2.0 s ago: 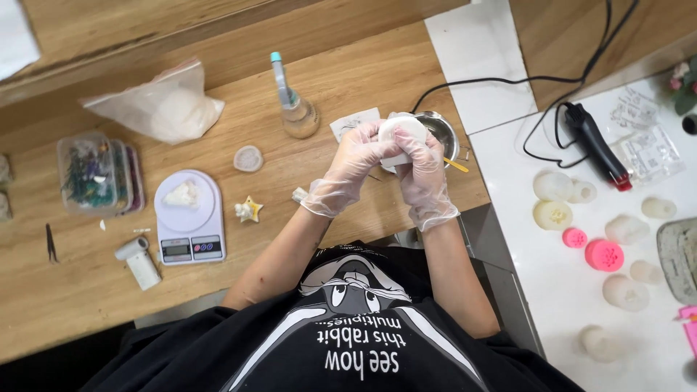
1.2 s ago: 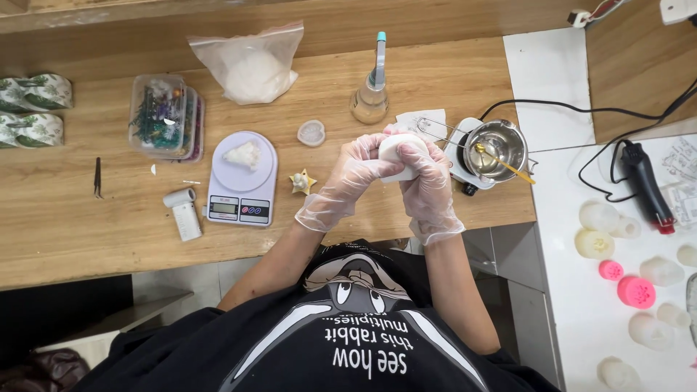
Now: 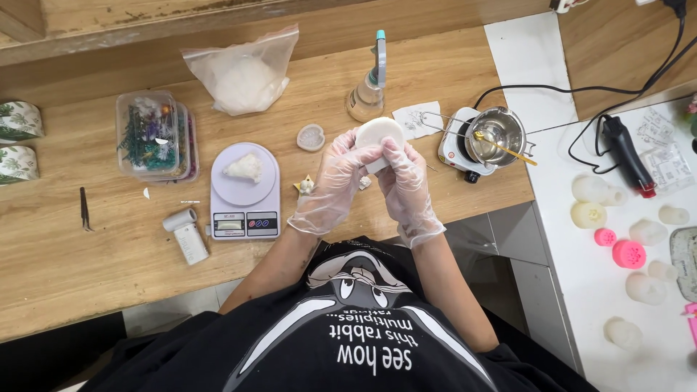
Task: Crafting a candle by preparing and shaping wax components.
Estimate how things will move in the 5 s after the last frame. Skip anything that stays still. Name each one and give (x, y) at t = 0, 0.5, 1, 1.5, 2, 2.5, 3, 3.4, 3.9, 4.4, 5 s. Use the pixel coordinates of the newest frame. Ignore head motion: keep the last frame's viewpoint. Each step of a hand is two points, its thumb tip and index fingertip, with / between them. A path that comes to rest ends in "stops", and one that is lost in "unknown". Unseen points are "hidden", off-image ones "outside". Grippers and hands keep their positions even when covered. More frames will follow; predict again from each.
white silicone petal mold half: (379, 140) (383, 141) (382, 150) (386, 155) (390, 161) (394, 166) (390, 157) (383, 143) (387, 146) (379, 140) (388, 142)
left hand: (377, 147)/(378, 129) (378, 149)/(378, 133) (373, 146)/(381, 138) (381, 151)/(388, 144) (388, 154)/(395, 144) (398, 165)/(399, 155) (389, 152)/(395, 143) (380, 143)/(383, 132) (379, 144)/(386, 137) (365, 136)/(377, 130) (381, 141)/(391, 136)
right hand: (392, 141)/(378, 136) (385, 157)/(377, 143) (376, 169)/(373, 150) (394, 162)/(386, 138) (402, 154)/(392, 137) (406, 155)/(397, 142) (404, 152)/(395, 137) (398, 154)/(390, 137) (395, 155)/(396, 139) (370, 165)/(367, 155) (383, 161)/(384, 148)

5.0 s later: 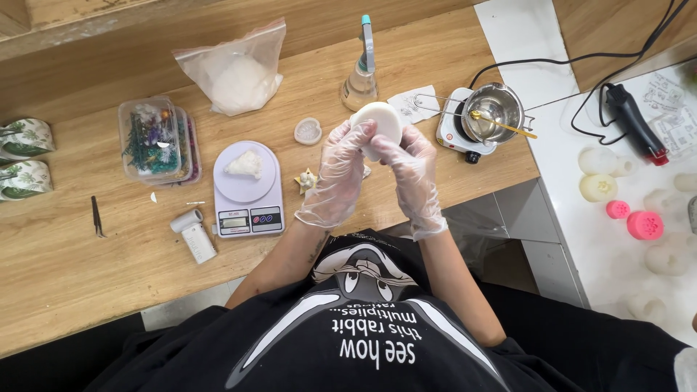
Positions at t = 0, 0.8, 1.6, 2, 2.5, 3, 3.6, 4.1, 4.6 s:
white silicone petal mold half: (377, 125) (380, 137) (383, 141) (377, 129) (372, 124) (396, 126) (441, 116) (494, 122) (542, 110)
white petal mold half with wax sheet: hidden hidden hidden hidden hidden hidden hidden (465, 127) (480, 127)
left hand: (369, 123)/(379, 118) (380, 137)/(383, 127) (384, 140)/(390, 131) (367, 126)/(378, 121) (354, 119)/(373, 117) (385, 122)/(395, 119) (410, 98)/(456, 103) (448, 95)/(501, 112) (442, 94)/(492, 104)
right hand: (373, 144)/(374, 132) (395, 132)/(391, 129) (393, 129)/(389, 125) (375, 140)/(372, 127) (365, 151)/(364, 140) (381, 151)/(380, 138) (434, 134)/(427, 125) (469, 140)/(512, 95) (566, 106)/(539, 92)

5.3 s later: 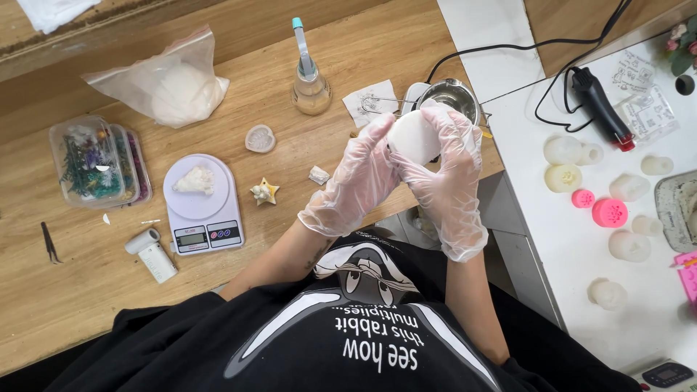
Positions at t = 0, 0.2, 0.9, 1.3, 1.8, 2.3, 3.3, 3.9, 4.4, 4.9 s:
white silicone petal mold half: (414, 137) (413, 139) (413, 147) (412, 145) (411, 145) (412, 143) (432, 126) (467, 117) (410, 134) (413, 139)
left hand: (386, 115)/(424, 115) (401, 133)/(427, 121) (396, 137)/(418, 131) (395, 136)/(414, 135) (396, 134)/(416, 128) (396, 133)/(419, 128) (374, 113)/(403, 114) (363, 109)/(409, 113) (396, 125)/(420, 113) (393, 128)/(418, 123)
right hand: (389, 153)/(426, 110) (393, 158)/(424, 107) (414, 147)/(414, 129) (411, 148)/(419, 114) (416, 141)/(421, 112) (412, 143)/(425, 111) (422, 149)/(444, 98) (504, 121)/(459, 98) (388, 159)/(427, 103) (411, 142)/(416, 119)

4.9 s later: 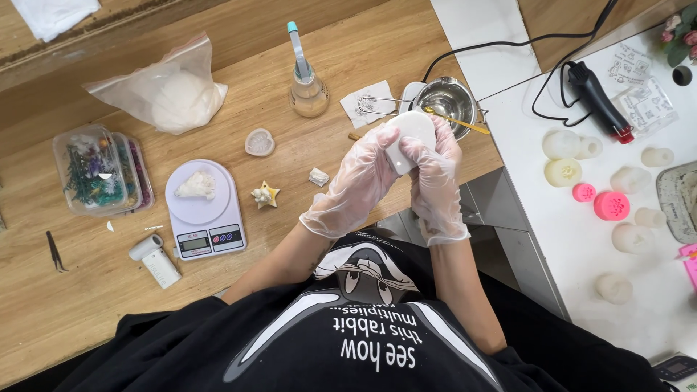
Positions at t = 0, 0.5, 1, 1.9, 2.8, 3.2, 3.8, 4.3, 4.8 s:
white silicone petal mold half: (411, 137) (411, 139) (412, 137) (412, 132) (486, 118) (480, 117) (405, 131) stops
white petal mold half with wax sheet: hidden hidden hidden (387, 142) (404, 136) (404, 134) hidden hidden hidden
left hand: (390, 127)/(415, 121) (393, 126)/(417, 121) (391, 125)/(409, 124) (371, 111)/(404, 113) (361, 108)/(411, 115) (361, 108)/(412, 112) (376, 113)/(408, 115) (383, 120)/(416, 115) (384, 123)/(412, 116)
right hand: (409, 140)/(413, 117) (411, 138)/(414, 118) (409, 138)/(420, 107) (396, 157)/(425, 97) (520, 120)/(485, 96) (505, 120)/(480, 99) (388, 144)/(424, 103) (415, 144)/(422, 110) (414, 146)/(437, 105)

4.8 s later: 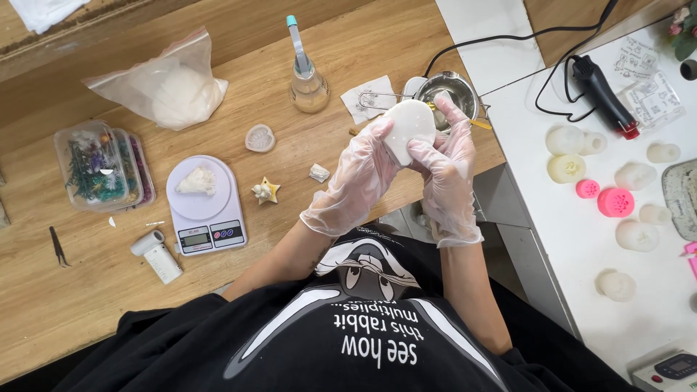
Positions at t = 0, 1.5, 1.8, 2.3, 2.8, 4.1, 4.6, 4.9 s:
white silicone petal mold half: (409, 130) (473, 110) (468, 112) (415, 128) (408, 124) (417, 142) stops
left hand: (385, 119)/(414, 111) (372, 106)/(408, 105) (375, 105)/(408, 105) (388, 108)/(420, 107) (389, 115)/(416, 106) (400, 134)/(426, 124) (401, 129)/(425, 120) (404, 128)/(425, 122)
right hand: (416, 142)/(440, 100) (508, 112)/(471, 88) (496, 116)/(469, 90) (397, 142)/(435, 94) (421, 130)/(414, 108) (426, 126)/(422, 115) stops

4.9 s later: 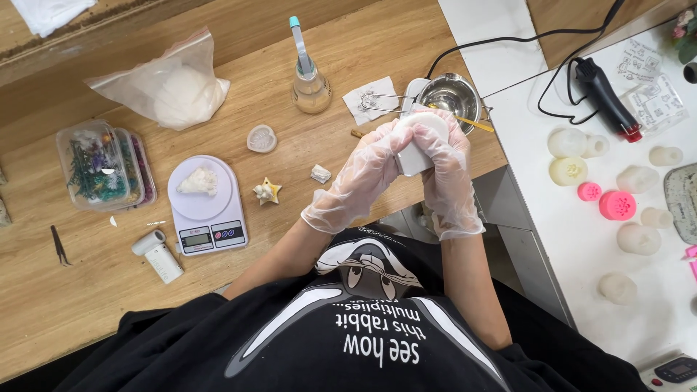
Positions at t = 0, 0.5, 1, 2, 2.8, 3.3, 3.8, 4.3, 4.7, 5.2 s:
white silicone petal mold half: (420, 140) (417, 137) (411, 133) (398, 102) (318, 106) (287, 118) (411, 113) (468, 114) (463, 108) (464, 116)
white petal mold half with wax sheet: hidden hidden hidden (361, 134) (253, 158) (239, 164) (282, 159) (302, 159) stops
gold stirring spoon: (466, 121) (466, 121) (466, 121) (466, 121) (466, 121) (466, 121) (451, 115) (437, 109) (436, 106) (435, 112)
left hand: (404, 129)/(425, 123) (401, 129)/(419, 120) (390, 123)/(413, 114) (314, 130)/(351, 106) (199, 159)/(241, 136) (194, 169)/(222, 145) (244, 155)/(273, 139) (270, 149)/(303, 139) (266, 150)/(298, 139) (264, 148)/(296, 136)
right hand: (422, 127)/(419, 114) (426, 119)/(419, 109) (404, 137)/(419, 97) (376, 140)/(389, 90) (344, 89)/(306, 90) (307, 104)/(274, 105) (416, 108)/(408, 85) (456, 105)/(462, 97) (460, 96)/(455, 85) (462, 97)/(451, 95)

